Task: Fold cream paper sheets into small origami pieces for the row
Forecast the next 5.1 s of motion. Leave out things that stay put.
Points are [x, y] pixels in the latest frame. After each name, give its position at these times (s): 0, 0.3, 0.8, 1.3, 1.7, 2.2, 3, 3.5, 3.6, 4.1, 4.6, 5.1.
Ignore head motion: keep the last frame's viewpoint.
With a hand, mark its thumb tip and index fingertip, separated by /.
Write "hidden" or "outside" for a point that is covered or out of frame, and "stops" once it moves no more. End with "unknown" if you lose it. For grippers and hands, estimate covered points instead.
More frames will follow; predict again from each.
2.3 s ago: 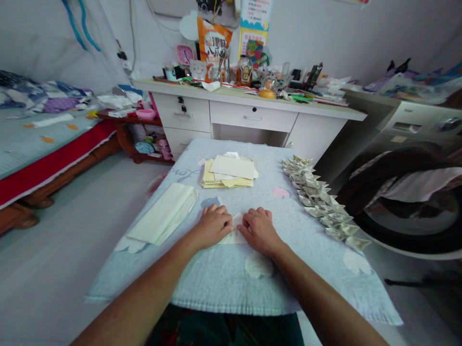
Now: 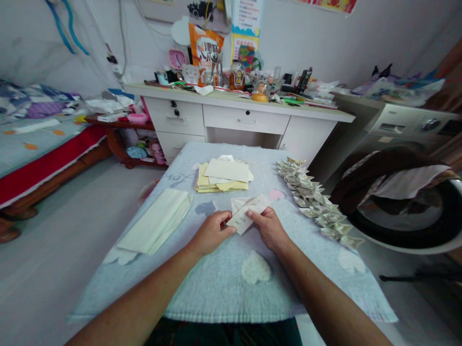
folded cream origami paper: [245, 212] [259, 207] [240, 216] [235, 223] [235, 225] [241, 225] [233, 221] stops
left hand: [236, 229]/[234, 229] [235, 230]/[237, 215] [234, 228]/[234, 202] [220, 229]/[226, 227] [221, 233]/[230, 228] [224, 233]/[227, 234] [223, 226]/[221, 232] [221, 225]/[217, 230] [221, 225]/[217, 229] [220, 225]/[215, 230] [219, 226]/[213, 230] [222, 227]/[235, 220]
right hand: [248, 213]/[245, 209] [255, 208]/[255, 202] [251, 222]/[247, 219] [253, 228]/[242, 219] [250, 232]/[243, 229] [257, 236]/[250, 219] [248, 223]/[249, 226] [247, 220]/[252, 224] stops

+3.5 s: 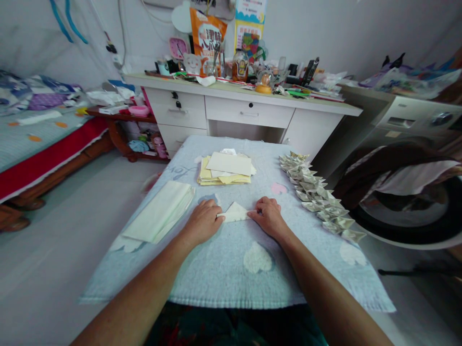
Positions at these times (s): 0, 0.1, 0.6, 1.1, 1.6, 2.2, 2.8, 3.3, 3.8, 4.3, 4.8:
left hand: [223, 217]/[219, 222] [223, 217]/[219, 221] [222, 216]/[217, 221] [221, 217]/[215, 221] [224, 219]/[237, 212] [231, 225]/[238, 223] [232, 227]/[237, 224] [214, 234]/[224, 226] [218, 231]/[224, 227] [215, 233]/[221, 231] [227, 227]/[226, 225]
right hand: [249, 213]/[254, 216] [249, 213]/[254, 216] [248, 212]/[255, 215] [249, 211]/[255, 215] [248, 211]/[255, 215] [251, 210]/[256, 214] [249, 227]/[237, 222] [236, 237]/[231, 225] [225, 246]/[226, 222] [251, 237]/[251, 219] [256, 219]/[255, 215]

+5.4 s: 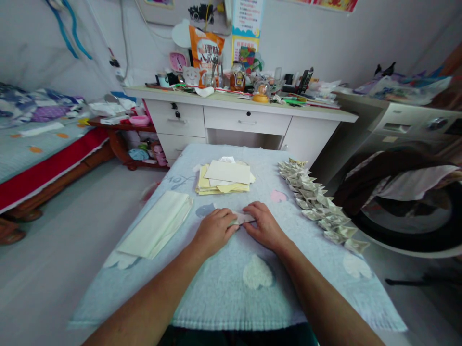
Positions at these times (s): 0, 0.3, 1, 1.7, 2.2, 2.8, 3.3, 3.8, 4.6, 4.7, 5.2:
folded cream origami paper: [241, 219] [239, 209] [244, 211] [245, 213] [244, 220] [240, 221] [239, 223] [241, 224] [238, 224] stops
left hand: [237, 226]/[239, 220] [231, 213]/[235, 212] [238, 220]/[242, 215] [239, 221]/[239, 214] [236, 223]/[238, 213] [237, 224]/[240, 205] [238, 222]/[238, 207] [232, 210]/[238, 212] [232, 212]/[233, 212] [233, 212]/[232, 210] [231, 211]/[229, 206]
right hand: [246, 223]/[243, 212] [246, 215]/[249, 221] [239, 218]/[243, 219] [241, 220]/[245, 221] [247, 220]/[247, 218] [246, 226]/[243, 217] [248, 221]/[239, 214] [246, 223]/[239, 217] [240, 223]/[243, 213] stops

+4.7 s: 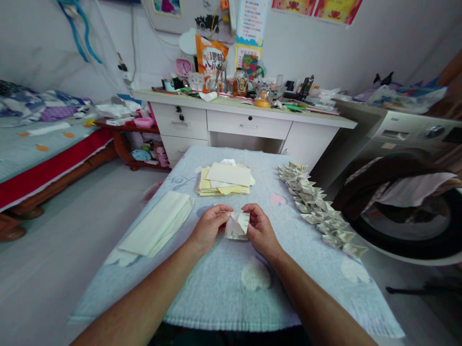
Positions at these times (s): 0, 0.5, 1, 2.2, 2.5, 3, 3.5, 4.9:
folded cream origami paper: [238, 225] [235, 225] [239, 219] [238, 222] [237, 216] [235, 212] [232, 207] [232, 207]
right hand: [241, 223]/[242, 213] [248, 220]/[242, 214] [243, 214]/[247, 219] [249, 213]/[246, 206] [239, 227]/[233, 217] [244, 225]/[238, 223] [240, 223]/[240, 222] [234, 223]/[239, 231]

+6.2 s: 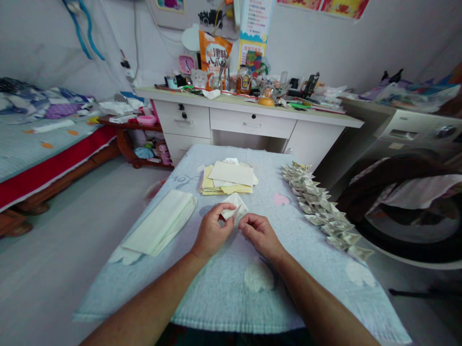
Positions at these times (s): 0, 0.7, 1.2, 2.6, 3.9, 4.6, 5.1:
folded cream origami paper: [235, 208] [241, 210] [239, 214] [234, 234] [233, 233] [235, 235] [238, 229]
left hand: [231, 218]/[235, 208] [241, 222]/[240, 208] [236, 217]/[237, 208] [237, 221]/[237, 220] [235, 213]/[236, 219] [238, 219]/[238, 220] [239, 222]/[236, 223]
right hand: [240, 223]/[243, 231] [240, 221]/[245, 209] [250, 223]/[245, 206] [242, 227]/[242, 228] [238, 223]/[242, 228] [238, 223]/[241, 229] [243, 221]/[244, 223]

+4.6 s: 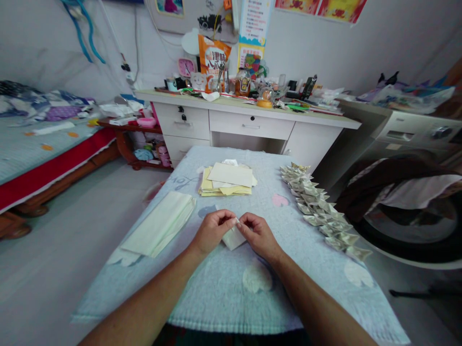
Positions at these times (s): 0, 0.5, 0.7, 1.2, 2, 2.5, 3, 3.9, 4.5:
folded cream origami paper: [234, 236] [237, 230] [237, 231] [241, 225] [234, 231] [241, 233] [236, 232] stops
left hand: [237, 220]/[236, 221] [238, 223]/[234, 224] [239, 224]/[235, 225] [234, 221]/[232, 224] [231, 226]/[235, 226] [237, 233]/[237, 236] [241, 242]/[240, 227] [240, 242]/[244, 223] [227, 227]/[227, 222]
right hand: [237, 224]/[240, 230] [242, 222]/[243, 224] [241, 222]/[243, 225] [247, 218]/[247, 222] [240, 245]/[237, 242] [245, 234]/[248, 223] [239, 220]/[249, 215] [250, 230]/[251, 215] [241, 234]/[250, 215]

